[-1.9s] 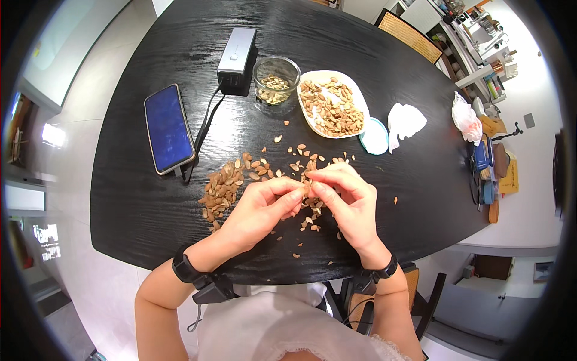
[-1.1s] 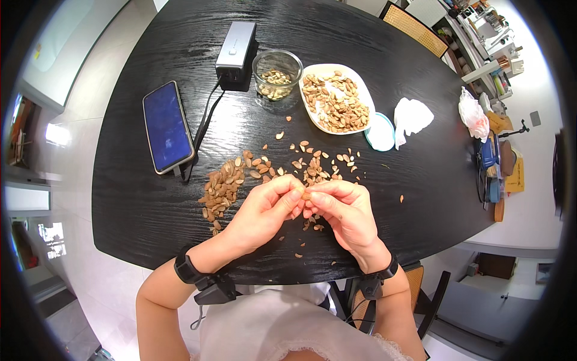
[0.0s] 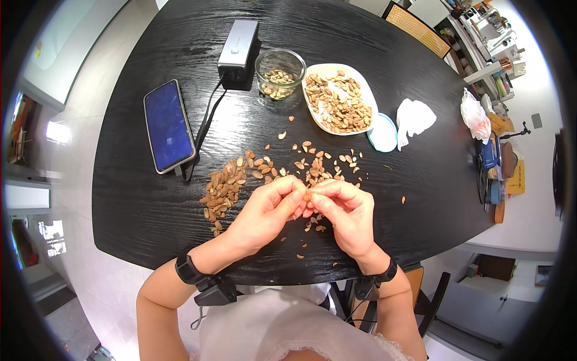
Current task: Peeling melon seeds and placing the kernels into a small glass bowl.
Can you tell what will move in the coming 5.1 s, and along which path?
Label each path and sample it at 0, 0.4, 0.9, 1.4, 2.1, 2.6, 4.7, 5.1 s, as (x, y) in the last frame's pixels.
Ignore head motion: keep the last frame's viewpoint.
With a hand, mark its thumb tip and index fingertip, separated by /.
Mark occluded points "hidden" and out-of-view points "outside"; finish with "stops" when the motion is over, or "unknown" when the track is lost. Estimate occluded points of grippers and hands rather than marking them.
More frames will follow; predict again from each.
melon seed: (307, 196) (309, 192) (311, 193) (311, 198) (310, 199) (309, 198) (251, 110) hidden
left hand: (305, 188)/(306, 203) (304, 187)/(306, 200) (306, 187)/(311, 195) (307, 190)/(306, 204) (308, 191)/(305, 206) (307, 189)/(305, 204) (245, 105)/(255, 107) (272, 58)/(287, 46)
right hand: (315, 198)/(309, 190) (317, 195)/(311, 185) (316, 201)/(316, 190) (317, 205)/(313, 200) (316, 205)/(314, 201) (316, 201)/(312, 201) (309, 143)/(308, 139) (343, 164)/(341, 159)

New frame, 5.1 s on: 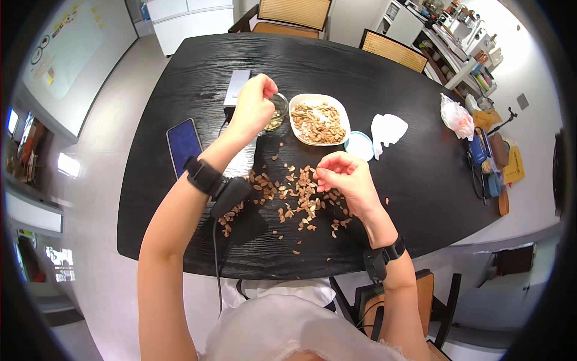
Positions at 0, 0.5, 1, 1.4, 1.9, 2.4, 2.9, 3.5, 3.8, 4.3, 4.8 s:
melon seed: (316, 171) (320, 186) (299, 191) (299, 192) (300, 196) (301, 199) (299, 198) (299, 199) (297, 194) (304, 193) hidden
left hand: (261, 98)/(271, 87) (268, 109)/(291, 94) (299, 180)/(298, 198) (296, 184)/(297, 201) (295, 188)/(299, 204) (295, 191)/(299, 206) (295, 190)/(298, 205) (296, 193)/(295, 207) (292, 185)/(295, 203) (293, 188)/(300, 201) (292, 202)/(289, 198)
right hand: (319, 169)/(318, 165) (334, 185)/(329, 178) (302, 195)/(301, 186) (305, 195)/(301, 188) (308, 199)/(302, 194) (306, 201)/(301, 196) (307, 200)/(301, 196) (303, 202)/(300, 199) (305, 194)/(300, 189) (312, 191)/(307, 190) (354, 173)/(352, 169)

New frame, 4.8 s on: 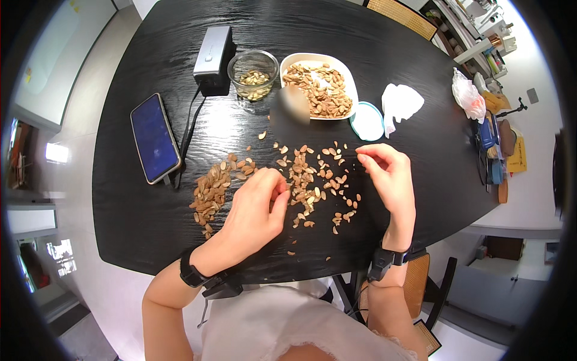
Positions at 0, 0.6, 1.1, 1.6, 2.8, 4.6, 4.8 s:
melon seed: hidden hidden hidden (297, 205) (300, 190) stops
left hand: (284, 192)/(280, 188) (259, 188)/(283, 173) (254, 187)/(277, 180) (288, 208)/(292, 200) (294, 182)/(297, 199) (296, 185)/(298, 198) (297, 186)/(296, 201)
right hand: (360, 154)/(358, 149) (339, 162)/(336, 157) (322, 184)/(318, 173) (310, 200)/(310, 192) (310, 193)/(308, 183) (307, 190)/(303, 186) (308, 193)/(305, 189)

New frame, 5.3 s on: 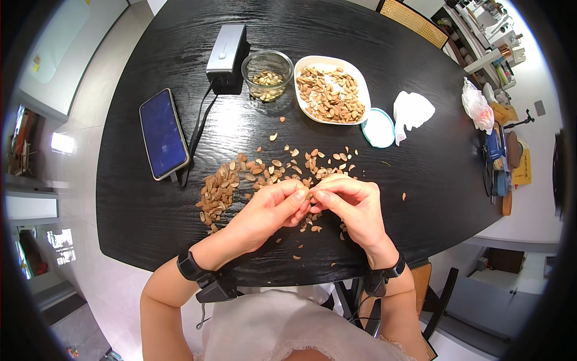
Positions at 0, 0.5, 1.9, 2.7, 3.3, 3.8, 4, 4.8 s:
left hand: (305, 189)/(303, 206) (307, 190)/(305, 208) (300, 189)/(293, 198) (282, 179)/(281, 188) (282, 183)/(290, 184) (299, 183)/(305, 186) (300, 180)/(306, 182) (294, 172)/(304, 169)
right hand: (319, 193)/(312, 190) (321, 189)/(322, 183) (315, 192)/(313, 196) (343, 180)/(341, 175) (378, 212)/(379, 206) (359, 217)/(362, 215) (361, 202)/(360, 197) (344, 173)/(347, 168)

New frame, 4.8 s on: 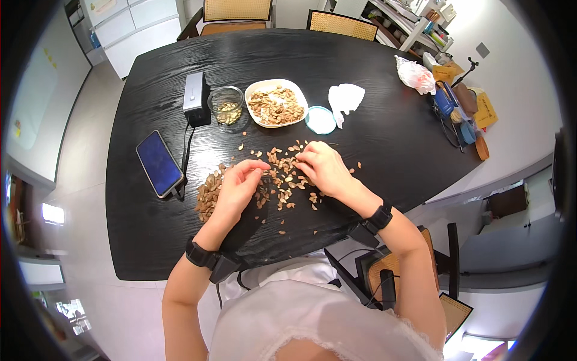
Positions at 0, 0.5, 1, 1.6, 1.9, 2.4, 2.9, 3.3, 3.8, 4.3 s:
melon seed: (352, 171) (352, 171) (352, 171) (348, 169) (339, 167) (270, 170) (266, 167) (268, 170) stops
left hand: (262, 167)/(269, 164) (277, 182)/(284, 181) (250, 164)/(258, 163) (258, 169)/(265, 169) (273, 180)/(280, 181) (266, 170)/(278, 174) (262, 166)/(270, 174) stops
right hand: (302, 161)/(303, 157) (302, 162)/(296, 165) (353, 203)/(377, 158) (352, 172)/(353, 168) (341, 167)/(339, 170) (281, 174)/(277, 165) (275, 171)/(270, 162) (276, 176)/(270, 168) (274, 178)/(272, 168) (275, 177)/(269, 171)

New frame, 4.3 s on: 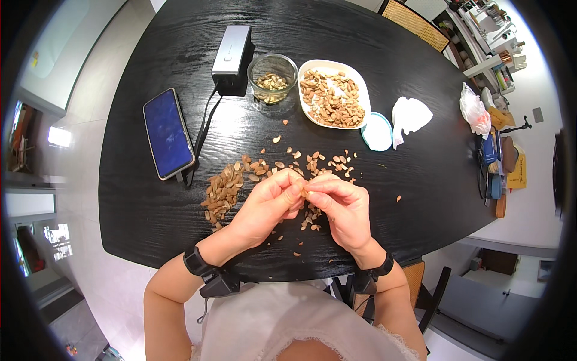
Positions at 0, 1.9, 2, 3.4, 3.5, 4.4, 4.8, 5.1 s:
bunch of brown seed shells: (314, 168) (314, 168) (314, 168) (313, 185) (309, 184) (241, 200) (220, 203) (213, 200)
left hand: (300, 179)/(303, 191) (299, 181)/(304, 193) (299, 181)/(305, 193) (198, 135)/(210, 161) (192, 133)/(205, 159) (125, 147)/(135, 166) (130, 158)/(142, 177) (124, 168)/(135, 190)
right hand: (311, 196)/(306, 187) (309, 197)/(305, 189) (309, 198)/(305, 189) (325, 220)/(357, 155) (313, 207)/(342, 145) (329, 260)/(349, 196) (240, 235)/(234, 167) (224, 176)/(229, 141)

